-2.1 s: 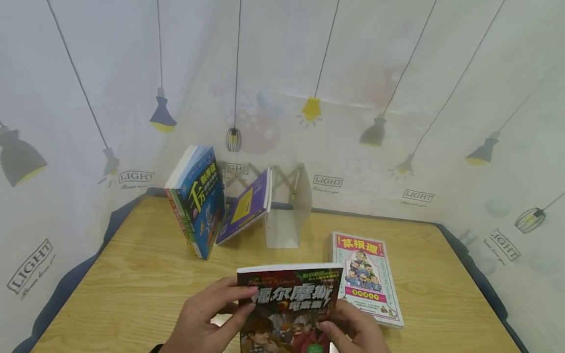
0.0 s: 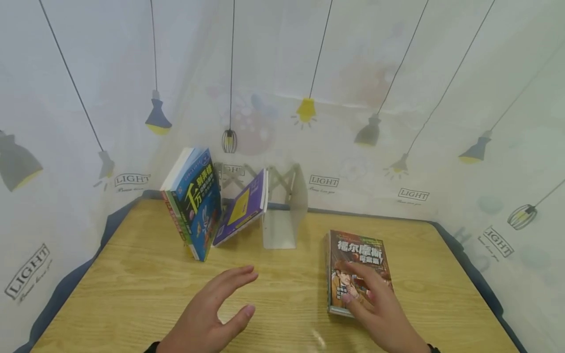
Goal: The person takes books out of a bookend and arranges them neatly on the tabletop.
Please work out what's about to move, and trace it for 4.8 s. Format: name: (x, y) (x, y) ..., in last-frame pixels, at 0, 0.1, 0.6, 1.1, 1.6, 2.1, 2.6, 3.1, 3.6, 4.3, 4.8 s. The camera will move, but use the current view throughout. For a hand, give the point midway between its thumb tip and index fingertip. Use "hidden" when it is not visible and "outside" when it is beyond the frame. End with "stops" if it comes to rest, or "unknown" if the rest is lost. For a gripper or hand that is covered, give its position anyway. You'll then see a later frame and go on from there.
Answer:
lavender book with red and yellow title: (265, 194) (265, 194) (265, 194) (265, 194) (265, 194) (265, 194) (266, 187) (263, 210) (254, 251) (274, 319) (303, 302)
right hand: (340, 271) (332, 277) (313, 291) (314, 291) (318, 290) (320, 292) (318, 294) (319, 295) (315, 293) (309, 312) (334, 294)

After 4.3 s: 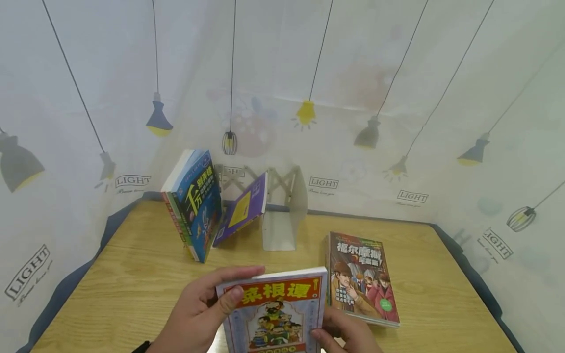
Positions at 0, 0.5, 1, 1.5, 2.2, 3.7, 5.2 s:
lavender book with red and yellow title: (274, 319) (302, 303) (363, 272) stops
purple and yellow book: (242, 210) (242, 210) (242, 210) (242, 210) (242, 210) (246, 205) (262, 264)
left hand: (252, 272) (247, 262) (249, 269) (250, 271) (261, 278) (252, 218) (247, 270)
right hand: (309, 313) (333, 295) (387, 271) (387, 273) (345, 274) (310, 298) (316, 291)

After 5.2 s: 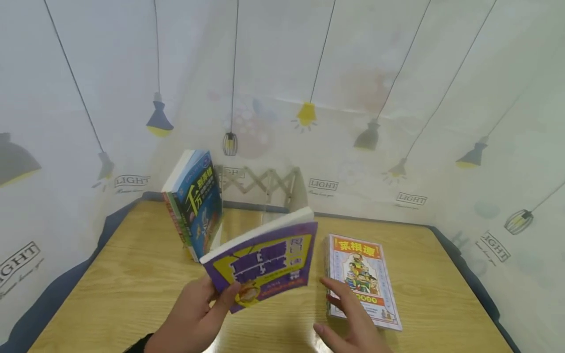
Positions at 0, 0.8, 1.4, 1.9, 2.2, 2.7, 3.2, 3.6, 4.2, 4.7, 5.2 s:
purple and yellow book: (263, 265) (300, 297) (359, 272) stops
left hand: (247, 271) (265, 294) (257, 285) (252, 281) (250, 270) (256, 261) unknown
right hand: (316, 292) (335, 298) (384, 280) (386, 285) (356, 279) (300, 265) (295, 260) (294, 259) (292, 263) (295, 266) (303, 266)

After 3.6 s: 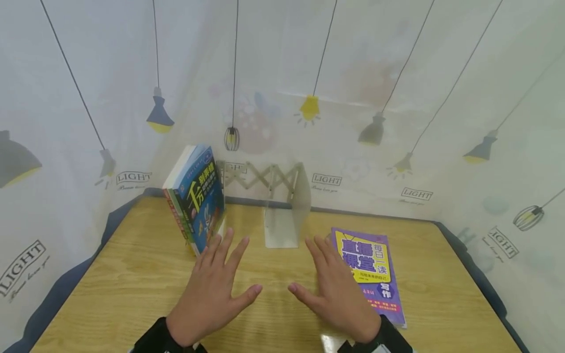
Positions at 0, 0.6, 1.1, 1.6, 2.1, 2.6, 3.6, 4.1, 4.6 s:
blue book with rabbit cover: (200, 200) (200, 200) (204, 200) (202, 203) (202, 204) (197, 231) (265, 328) (273, 308) (268, 316)
left hand: (257, 256) (221, 210) (206, 194) (203, 209) (200, 215) (191, 235) (224, 314) (225, 281) (232, 288)
right hand: (297, 257) (295, 260) (297, 264) (306, 263) (308, 263) (311, 266) (301, 316) (303, 305) (295, 312)

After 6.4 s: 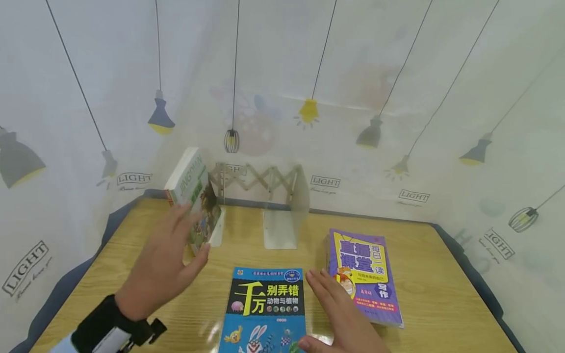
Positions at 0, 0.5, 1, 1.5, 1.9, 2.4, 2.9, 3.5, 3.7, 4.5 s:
white and green book with lion cover: (197, 199) (200, 202) (198, 202) (203, 203) (199, 211) (183, 231) (213, 278) (253, 333) (254, 328) (269, 312)
left hand: (212, 226) (194, 173) (192, 183) (196, 207) (186, 224) (161, 249) (182, 280) (225, 346) (220, 321) (208, 264)
right hand: (299, 295) (295, 296) (292, 298) (298, 293) (300, 294) (302, 293) (301, 294) (300, 316) (301, 324) (300, 321)

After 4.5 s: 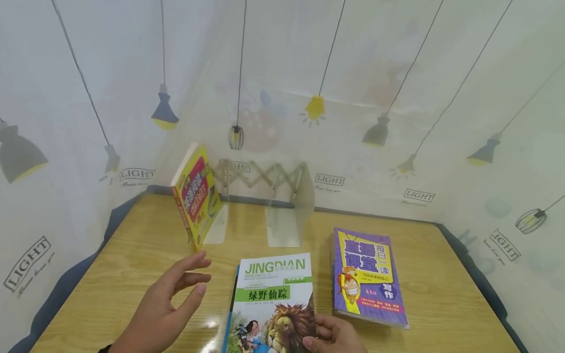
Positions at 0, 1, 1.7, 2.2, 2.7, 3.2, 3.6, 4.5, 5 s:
yellow and pink book: (199, 196) (199, 196) (199, 196) (199, 196) (203, 199) (200, 200) (193, 202) (190, 241) (224, 309)
left hand: (213, 263) (244, 278) (247, 266) (230, 217) (199, 168) (194, 178) (189, 189) (174, 238) (196, 264)
right hand: (304, 321) (313, 286) (306, 274) (303, 278) (306, 286) (307, 288) (307, 289) (304, 295) (294, 299)

